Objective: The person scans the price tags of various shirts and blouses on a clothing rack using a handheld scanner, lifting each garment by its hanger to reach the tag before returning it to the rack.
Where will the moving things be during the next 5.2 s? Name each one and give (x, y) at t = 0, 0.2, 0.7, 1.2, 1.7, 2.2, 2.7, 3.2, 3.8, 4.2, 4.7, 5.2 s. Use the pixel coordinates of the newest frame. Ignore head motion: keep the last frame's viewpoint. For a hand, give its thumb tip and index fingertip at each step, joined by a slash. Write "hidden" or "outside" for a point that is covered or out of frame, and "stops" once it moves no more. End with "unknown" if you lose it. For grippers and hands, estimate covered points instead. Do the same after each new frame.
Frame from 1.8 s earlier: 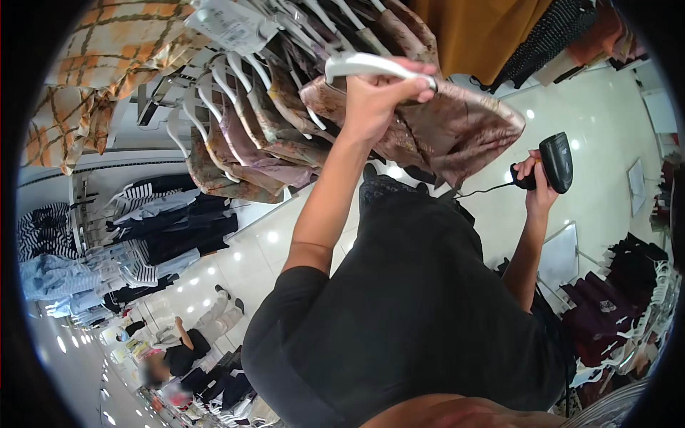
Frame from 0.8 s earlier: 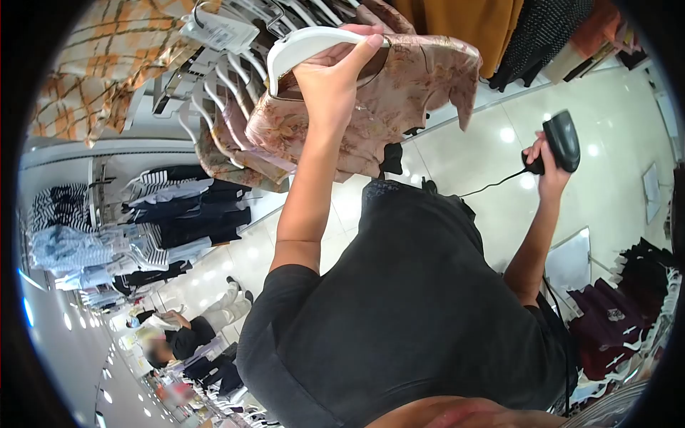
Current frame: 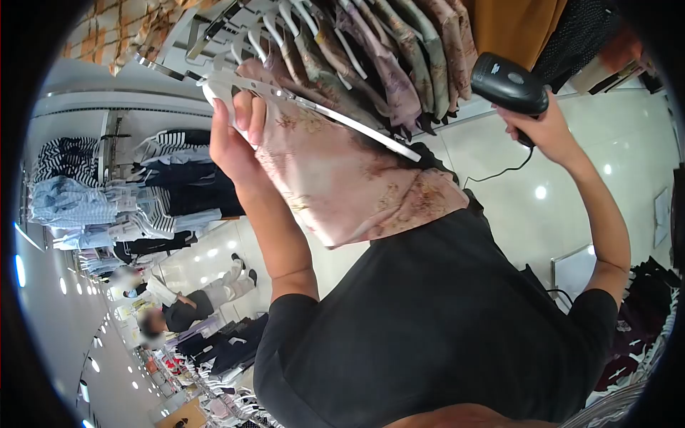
black handheld barcode scanner: (511, 87) (468, 151) (413, 251) (434, 254) (505, 216) (505, 181) (463, 129) (442, 102) (436, 104) (440, 110) (460, 110) (492, 96)
pink floral blouse set on hanger: (348, 187) (301, 195) (261, 243) (271, 253) (345, 215) (367, 178) (375, 137) (390, 104) (373, 76) (367, 76) (370, 101) (370, 101)
left hand: (209, 98)/(236, 126) (192, 151)/(212, 168) (187, 256)/(202, 243) (193, 298)/(213, 289) (289, 219)/(311, 212) (333, 149)/(345, 181) (335, 67)/(343, 94) (354, 41)/(363, 63) outside/(325, 7) (329, 13)/(335, 11) (367, 35)/(348, 22) (360, 13)/(353, 4)
right hand: (498, 113)/(500, 107) (456, 178)/(455, 171) (401, 274)/(403, 265) (422, 272)/(426, 267) (489, 240)/(490, 237) (491, 201)/(488, 197) (448, 147)/(446, 141) (426, 116)/(425, 113) (419, 116)/(419, 113) (421, 120)/(422, 116) (442, 119)/(439, 116) (477, 106)/(473, 104)

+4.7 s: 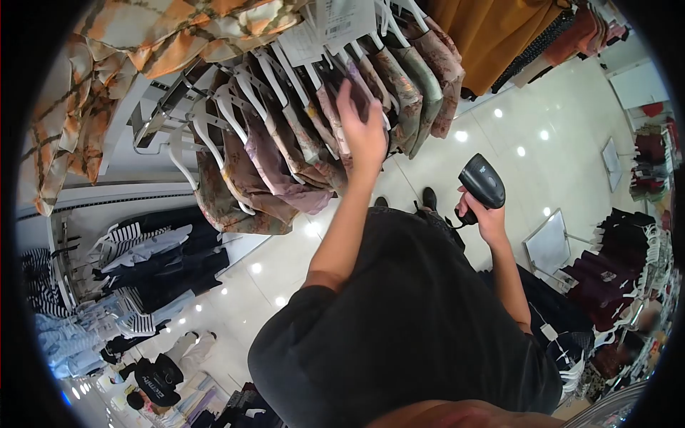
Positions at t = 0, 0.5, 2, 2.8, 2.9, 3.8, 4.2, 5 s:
black handheld barcode scanner: (482, 182) (503, 160) (516, 159) (512, 232) (510, 240) (481, 280) (487, 278) (519, 225)
lilac floral blouse set on hanger: (361, 91) (379, 113) (424, 217) (399, 409) (395, 414) (369, 357) (368, 345) (417, 342)
left hand: (378, 102)/(349, 82) (353, 66)/(346, 55) (406, 251)/(391, 249) (356, 403)/(350, 391) (354, 398)/(344, 384) (273, 356)/(277, 333) (282, 331)/(287, 318) (302, 403)/(269, 367)
right hand: (466, 193)/(461, 188) (493, 173)/(487, 170) (513, 174)/(506, 173) (498, 246)/(491, 241) (495, 253)/(489, 247) (469, 295)/(462, 288) (474, 292)/(467, 287) (506, 240)/(498, 235)

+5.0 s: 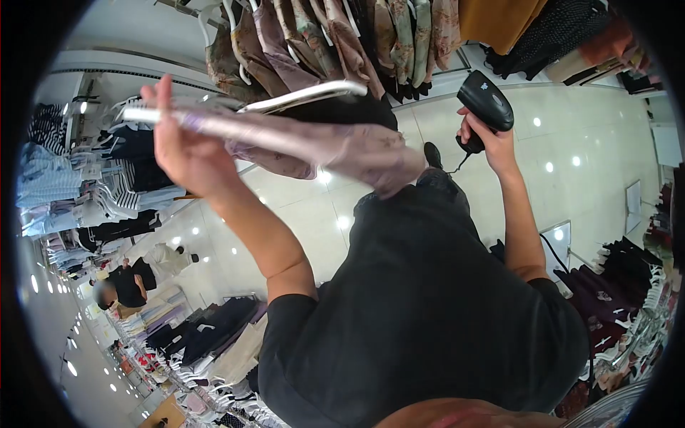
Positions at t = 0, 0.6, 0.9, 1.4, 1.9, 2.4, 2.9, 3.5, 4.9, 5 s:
black handheld barcode scanner: (485, 103) (466, 73) (468, 57) (475, 43) (485, 45) (494, 47) (492, 47) (500, 47) (472, 24) (474, 23)
lilac floral blouse set on hanger: (310, 148) (239, 181) (248, 168) (254, 156) (366, 117) (390, 85) (384, 80) (386, 75) (342, 17) (342, 14)
left hand: (160, 120)/(164, 83) (132, 170)/(135, 115) (139, 140)/(149, 72) (196, 145)/(219, 46) (359, 136)/(377, 79) (394, 69)/(395, 29) (371, 42)/(382, 8) (386, 35)/(385, 12) outside outside
right hand: (468, 116)/(460, 111) (460, 94)/(459, 86) (465, 76)/(461, 69) (473, 62)/(470, 56) (481, 64)/(479, 58) (490, 64)/(489, 57) (489, 63)/(488, 57) (495, 63)/(496, 59) (461, 34)/(465, 34) (461, 33)/(465, 33)

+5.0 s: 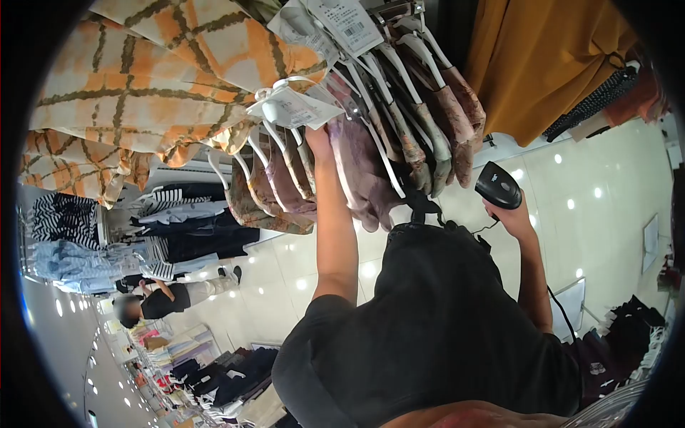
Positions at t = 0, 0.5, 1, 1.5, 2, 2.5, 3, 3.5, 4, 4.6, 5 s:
black handheld barcode scanner: (499, 186) (510, 184) (599, 115) (524, 170) (551, 202) (575, 205) (572, 194) (570, 181) (571, 184) (560, 189) (544, 225)
lilac floral blouse set on hanger: (362, 171) (369, 173) (371, 159) stops
green floral blouse set on hanger: (438, 147) (438, 147) (438, 147) (438, 147) (438, 147) (438, 147) (438, 147) (430, 146) (436, 153) (461, 172) (460, 176)
left hand: (332, 114)/(344, 93) (352, 118)/(346, 103) (428, 192)/(426, 164) (429, 182)/(427, 157) (462, 144)/(439, 121) (450, 161)/(426, 145) (428, 119)/(404, 107) (410, 86)/(414, 86) (417, 93)/(409, 82) (481, 144)/(481, 143) (514, 183)/(509, 181)
right hand: (483, 202)/(487, 200) (492, 197)/(496, 192) (573, 129)/(575, 120) (508, 186)/(513, 185) (540, 217)/(540, 214) (567, 219)/(564, 219) (561, 205)/(559, 206) (558, 190)/(556, 191) (558, 190)/(555, 192) (543, 203)/(539, 192) (526, 235)/(525, 200)

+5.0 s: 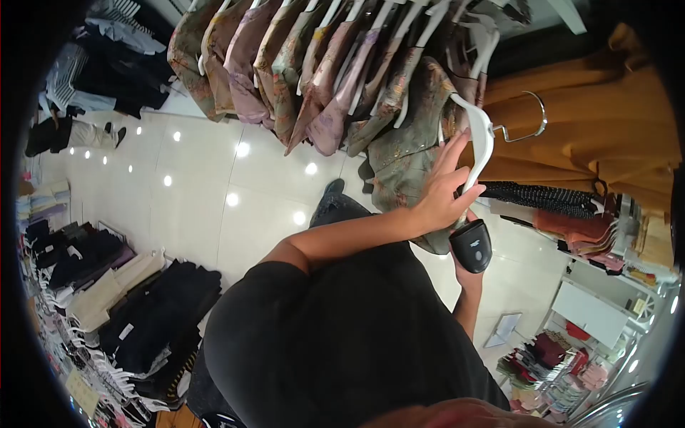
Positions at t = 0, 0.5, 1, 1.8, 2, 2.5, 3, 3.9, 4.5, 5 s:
black handheld barcode scanner: (471, 245) (468, 309) (480, 341) (528, 291) (538, 282) (551, 281) (565, 286) (558, 301) (535, 270) (557, 285)
green floral blouse set on hanger: (412, 155) (438, 235) (461, 280) (502, 230) (509, 225) (529, 242) (550, 265) (583, 290) (594, 311) (570, 275)
left hand: (478, 190)/(472, 186) (490, 256)/(491, 259) (509, 300)/(514, 284) (542, 232)/(543, 245) (547, 227)/(550, 236) (558, 241)/(555, 225) (586, 263)/(589, 255) (619, 277)/(620, 273) (637, 298)/(639, 294) (628, 285)/(632, 276)
right hand: (448, 243)/(466, 213) (457, 310)/(477, 291) (472, 343)/(485, 326) (523, 287)/(531, 276) (534, 279)/(540, 268) (548, 282)/(555, 268) (562, 285)/(568, 279) (555, 296)/(559, 292) (532, 274)/(544, 260) (551, 292)/(553, 280)

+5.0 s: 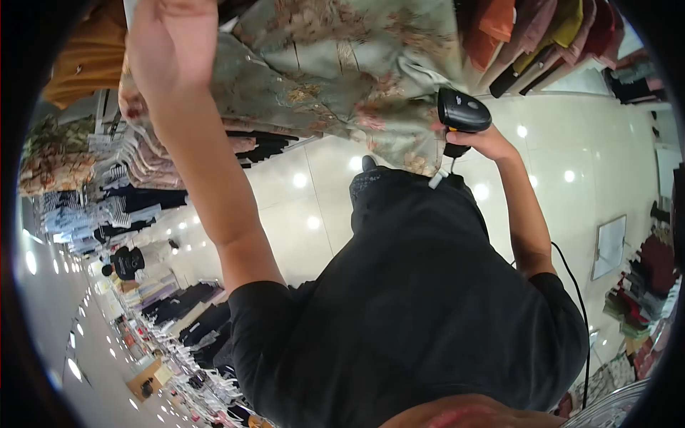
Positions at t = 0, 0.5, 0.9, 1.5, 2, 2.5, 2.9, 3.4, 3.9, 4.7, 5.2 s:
black handheld barcode scanner: (462, 112) (449, 74) (454, 127) (472, 109) (423, 90) (219, 80) (221, 165) (209, 148) (202, 115) (148, 113) (155, 129)
green floral blouse set on hanger: (337, 80) (338, 115) (344, 91) (316, 90) (264, 171) (219, 208) (210, 217) (190, 165) (191, 129) (164, 165) (157, 200)
right hand: (446, 136)/(436, 110) (428, 102)/(418, 70) (447, 146)/(446, 136) (458, 126)/(454, 113) (408, 107)/(401, 92) (226, 103)/(223, 94) (227, 179)/(226, 174) (209, 167)/(207, 160) (202, 132)/(200, 127) (153, 119)/(150, 114) (159, 137)/(159, 129)

